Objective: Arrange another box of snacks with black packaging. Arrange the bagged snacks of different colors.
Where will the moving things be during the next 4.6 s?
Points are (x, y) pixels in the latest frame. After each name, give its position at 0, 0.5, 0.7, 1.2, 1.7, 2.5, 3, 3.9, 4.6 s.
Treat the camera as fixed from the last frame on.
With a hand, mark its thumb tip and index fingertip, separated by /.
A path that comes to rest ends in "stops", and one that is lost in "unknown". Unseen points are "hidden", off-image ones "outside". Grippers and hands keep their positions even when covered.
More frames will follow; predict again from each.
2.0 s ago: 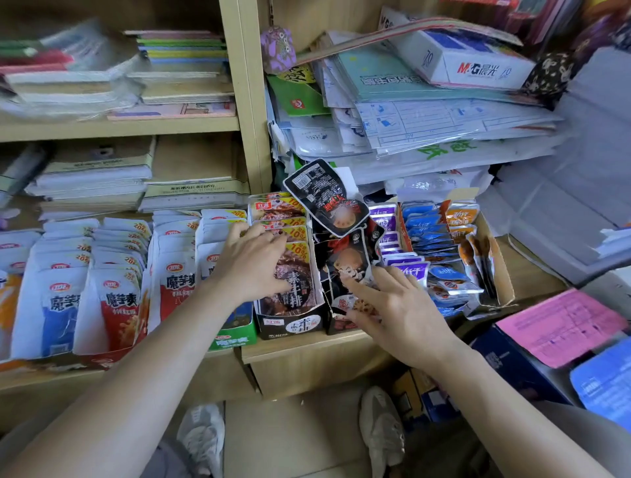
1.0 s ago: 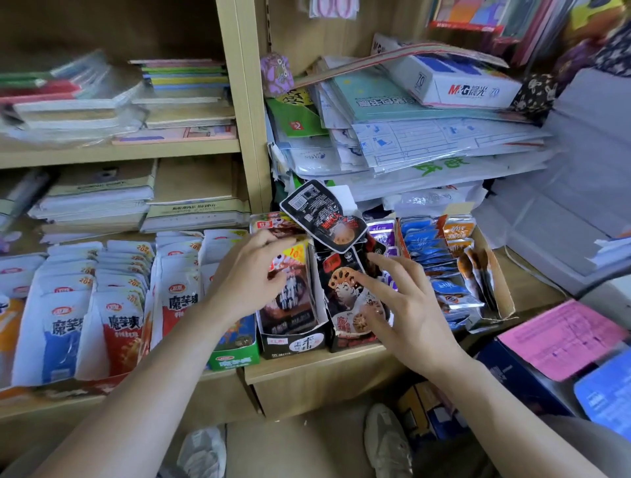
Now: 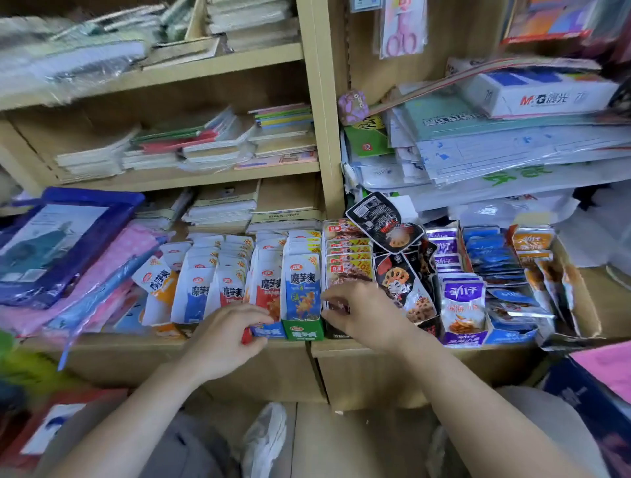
red konjac snack packet: (268, 291) (268, 291) (268, 291) (268, 291) (266, 296) (272, 250) (222, 276) (207, 282) (217, 297)
red konjac snack packet: hidden hidden hidden hidden hidden (242, 297) (242, 297) (242, 297) (246, 251)
left hand: (268, 333)/(276, 314) (236, 319)/(222, 268) (237, 321)/(222, 265) (220, 297)/(220, 292) (221, 292)/(214, 297) (212, 283)/(218, 260) (224, 275)/(225, 264) (210, 284)/(203, 282) (231, 288)/(228, 263)
right hand: (324, 310)/(321, 304) (270, 327)/(263, 296) (274, 337)/(278, 319) (260, 289)/(263, 272) (269, 304)/(274, 274) (294, 241)/(292, 236) (241, 278)/(240, 253) (263, 281)/(273, 267) (277, 224)/(278, 229)

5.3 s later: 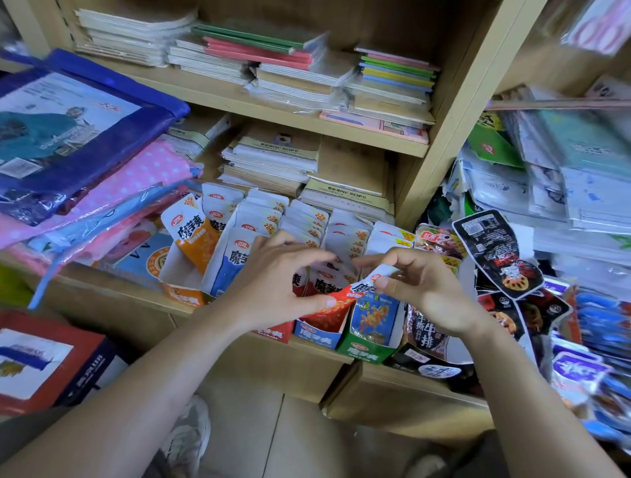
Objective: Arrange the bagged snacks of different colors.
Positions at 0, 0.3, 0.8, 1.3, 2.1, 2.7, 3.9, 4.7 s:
red konjac snack packet: (347, 294) (372, 327) (360, 318) (365, 299) (326, 266) (279, 264) (289, 274) (289, 274)
red konjac snack packet: (326, 313) (319, 318) (319, 313) (279, 243) (270, 288) hidden hidden hidden
pair of blue konjac snack packets: (235, 262) (235, 262) (235, 262) (235, 262) (234, 265) (234, 267) (189, 206) (342, 250)
left hand: (335, 299)/(337, 256) (311, 308)/(317, 307) (308, 301)/(316, 299) (250, 218)/(247, 216) (263, 240)/(261, 230) (241, 258)/(239, 223) (149, 193)/(146, 183) (304, 221)/(304, 205)
right hand: (373, 279)/(374, 282) (394, 301)/(403, 307) (388, 298)/(388, 294) (386, 273)/(384, 275) (359, 242)/(360, 237) (267, 304)/(269, 260) (280, 299)/(280, 264) (364, 273)/(366, 239)

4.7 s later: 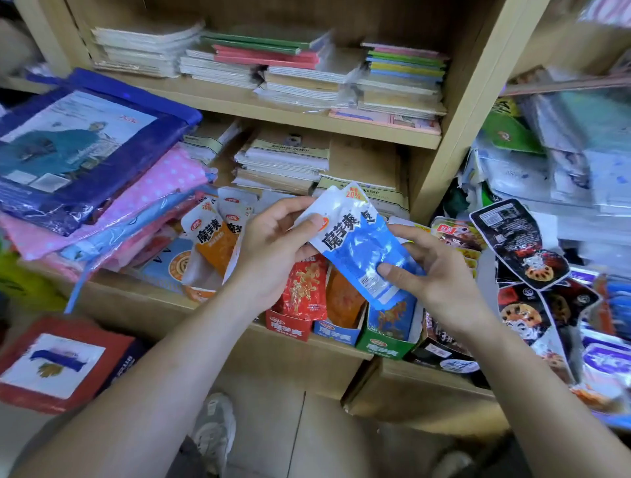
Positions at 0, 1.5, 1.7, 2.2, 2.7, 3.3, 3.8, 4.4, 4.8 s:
pair of blue konjac snack packets: (357, 246) (504, 232) (511, 236) (518, 238) (507, 239) (510, 242) (511, 242) (504, 237) (507, 236)
blue konjac snack packet: (393, 317) (410, 319) (413, 318) (426, 314) (424, 323) (419, 329) (426, 328) (414, 311) (421, 322)
pair of red konjac snack packets: hidden (414, 286) (414, 286) hidden hidden (418, 308) (424, 298) hidden hidden
left hand: (318, 219)/(318, 204) (421, 325)/(411, 323) (421, 306)/(394, 305) (423, 307)/(424, 290) (402, 326)/(416, 323) (396, 328)/(395, 323) (405, 327)/(400, 319) (413, 286)/(404, 279) (412, 321)/(426, 313)
right hand: (380, 268)/(381, 235) (506, 245)/(508, 238) (503, 247)/(508, 241) (517, 248)/(516, 241) (496, 247)/(505, 239) stops

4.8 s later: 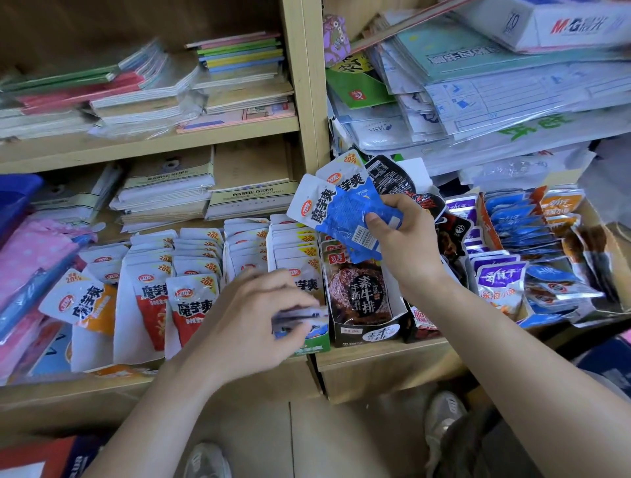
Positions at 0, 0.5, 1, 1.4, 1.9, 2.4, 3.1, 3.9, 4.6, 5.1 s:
pair of blue konjac snack packets: (345, 207) (337, 212) (351, 211) (344, 210) (343, 212) (352, 218) (301, 235) (246, 262) (231, 319) (239, 312)
blue konjac snack packet: (304, 320) (299, 324) (303, 307) (302, 328) (300, 315) (279, 281) (117, 274) (97, 287) (115, 284) (121, 284)
left hand: (306, 318)/(318, 303) (298, 315)/(303, 309) (305, 285)/(294, 281) (305, 328)/(309, 311) (306, 304)/(304, 290) (262, 246)/(255, 261) (50, 266)/(60, 288) (28, 277)/(34, 290) (39, 272)/(57, 292) (51, 272)/(64, 288)
right hand: (371, 210)/(375, 201) (362, 219)/(366, 212) (377, 217)/(381, 208) (368, 215)/(373, 205) (366, 218)/(373, 211) (372, 223)/(380, 212) (322, 239)/(333, 230) (262, 278)/(266, 255) (215, 356)/(229, 274) (211, 315)/(255, 295)

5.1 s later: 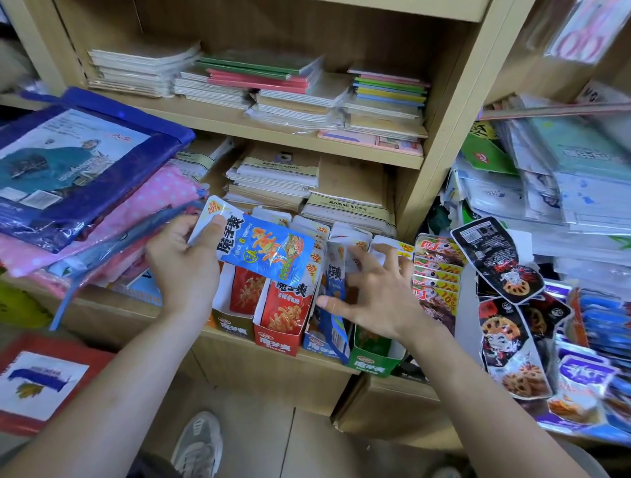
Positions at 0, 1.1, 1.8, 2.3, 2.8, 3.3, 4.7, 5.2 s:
pair of blue konjac snack packets: (334, 306) (306, 328) (319, 324) (331, 325) stops
blue konjac snack packet: (257, 244) (275, 239) (281, 244) (269, 248) (261, 248) (264, 247) (165, 219) (74, 219)
orange konjac snack packet: hidden hidden hidden (339, 291) (344, 291) (360, 251) (346, 246) (252, 248)
orange konjac snack packet: hidden hidden hidden hidden hidden hidden (308, 231) (212, 257)
left hand: (217, 215)/(219, 231) (231, 208)/(233, 222) (242, 211)/(243, 224) (230, 218)/(231, 234) (226, 213)/(227, 227) (228, 213)/(228, 230) (121, 200)/(128, 214) (22, 211)/(41, 221)
right hand: (319, 299)/(340, 297) (307, 350)/(314, 314) (308, 353)/(313, 296) (328, 304)/(346, 287) (338, 288)/(356, 268) (370, 234)/(396, 248) (367, 239)/(363, 232) (258, 231)/(258, 231)

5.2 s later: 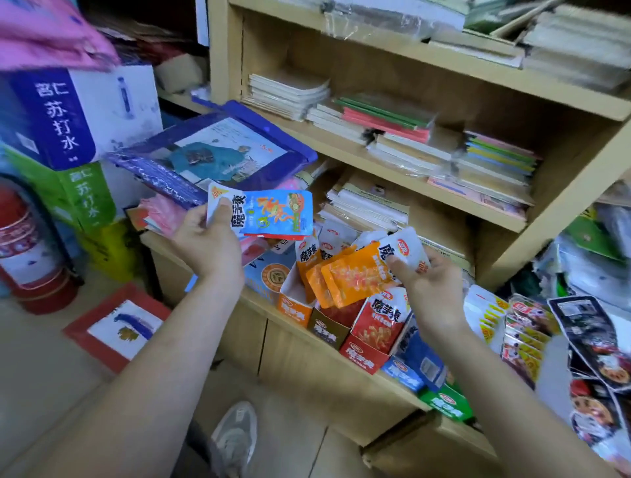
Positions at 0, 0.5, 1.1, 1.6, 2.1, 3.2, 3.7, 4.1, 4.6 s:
blue konjac snack packet: (261, 212) (265, 211) (393, 281) (487, 301) (502, 302) (476, 326) (480, 343) stops
orange konjac snack packet: (373, 267) (318, 264) (318, 264) (318, 264) (318, 264) (318, 264) (318, 264) hidden hidden
orange konjac snack packet: (343, 266) (305, 266) hidden hidden hidden hidden hidden hidden hidden
pair of red konjac snack packets: (268, 233) (276, 234) (403, 285) (475, 322) (489, 304) (502, 295) (469, 300) (419, 283) (383, 269)
red and olive konjac snack packets: hidden hidden hidden (491, 368) (506, 315) (534, 308) (495, 314) (467, 312) (460, 295)
left hand: (222, 196)/(225, 205) (234, 193)/(236, 205) (363, 240)/(353, 252) (451, 269)/(436, 261) (437, 286)/(441, 273) (442, 320)/(443, 295) (456, 295)/(437, 268) (410, 272)/(399, 255) (372, 261)/(364, 244)
right hand: (391, 255)/(391, 255) (336, 228)/(349, 215) (394, 312)/(405, 253) (461, 329)/(466, 319) (520, 338)/(479, 311) (520, 323)/(521, 315) (475, 341)/(484, 317) (465, 319)/(464, 310) (454, 306)/(462, 297)

